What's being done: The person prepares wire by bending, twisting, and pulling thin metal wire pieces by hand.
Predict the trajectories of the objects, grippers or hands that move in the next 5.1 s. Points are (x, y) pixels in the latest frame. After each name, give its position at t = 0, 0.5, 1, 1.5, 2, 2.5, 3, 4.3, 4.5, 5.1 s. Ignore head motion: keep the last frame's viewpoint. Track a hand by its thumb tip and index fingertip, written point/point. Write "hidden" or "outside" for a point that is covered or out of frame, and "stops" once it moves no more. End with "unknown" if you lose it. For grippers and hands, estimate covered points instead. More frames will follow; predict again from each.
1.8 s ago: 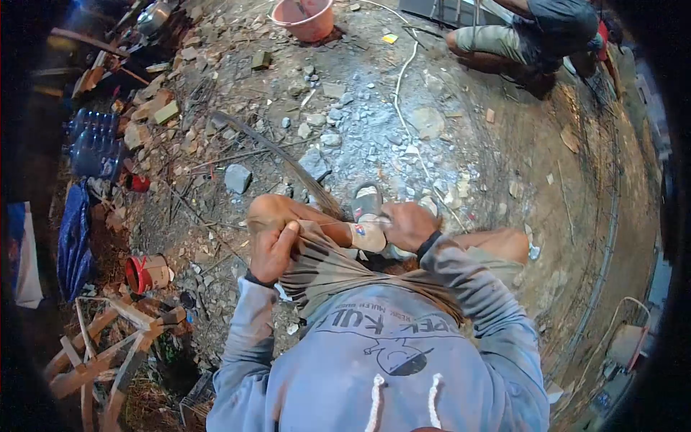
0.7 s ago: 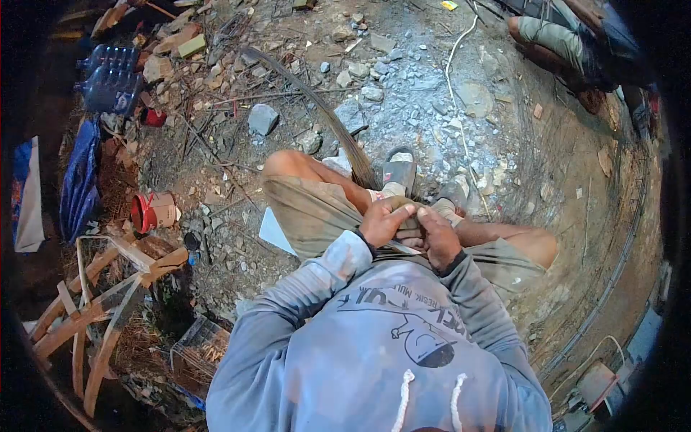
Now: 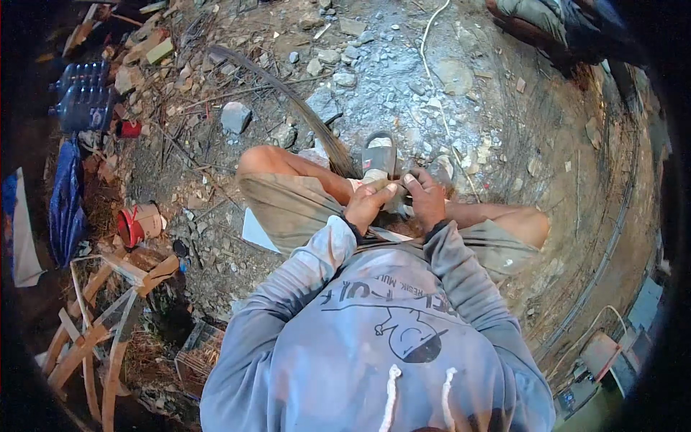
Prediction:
small bunch of thin metal tie wire: (393, 188) (392, 192) (394, 188) (395, 181) (390, 176) (385, 174) (392, 146) (420, 156) (408, 154) (332, 132)
left hand: (394, 187)/(403, 187) (388, 188)/(394, 191) (395, 181)/(400, 187) (395, 176)/(396, 179) (393, 177)/(399, 179) (393, 177)/(392, 176) (372, 136)/(367, 133) (283, 77)/(289, 78) (319, 104)/(324, 108) (282, 83)/(289, 79)
right hand: (409, 178)/(403, 177) (412, 202)/(405, 199) (414, 203)/(408, 206) (410, 209)/(409, 202) (410, 181)/(403, 180) (403, 181)/(398, 185) (424, 156)/(419, 157) (424, 152)/(420, 153) (414, 148)/(409, 150) (356, 138)/(352, 140)

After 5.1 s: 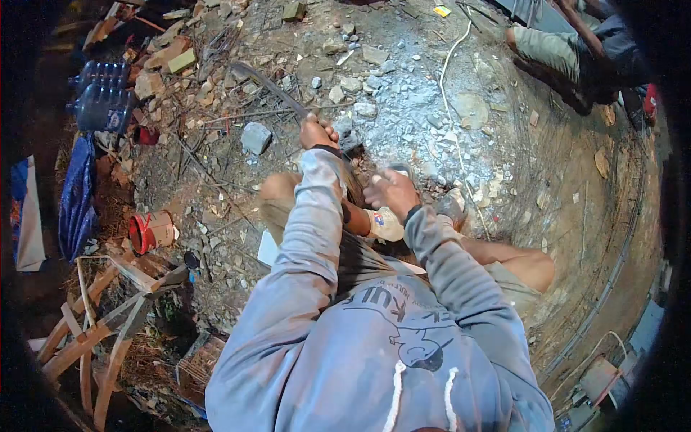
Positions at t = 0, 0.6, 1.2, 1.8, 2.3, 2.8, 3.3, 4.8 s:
small bunch of thin metal tie wire: (354, 167) (390, 211) (401, 212) (410, 212) (413, 211) (409, 208) (417, 222) (536, 263)
left hand: (307, 114)/(315, 110) (319, 147)/(328, 152) (355, 168)/(360, 172) (403, 205)/(411, 204) (409, 197)/(414, 199) (387, 170)/(369, 167) (365, 177)/(356, 182) (560, 249)/(541, 243)
right hand: (378, 176)/(374, 177) (410, 217)/(405, 222) (419, 225)/(416, 218) (419, 220)/(418, 216) (419, 225)/(422, 223) (431, 229)/(429, 220) (426, 231)/(431, 226) (532, 275)/(532, 270)

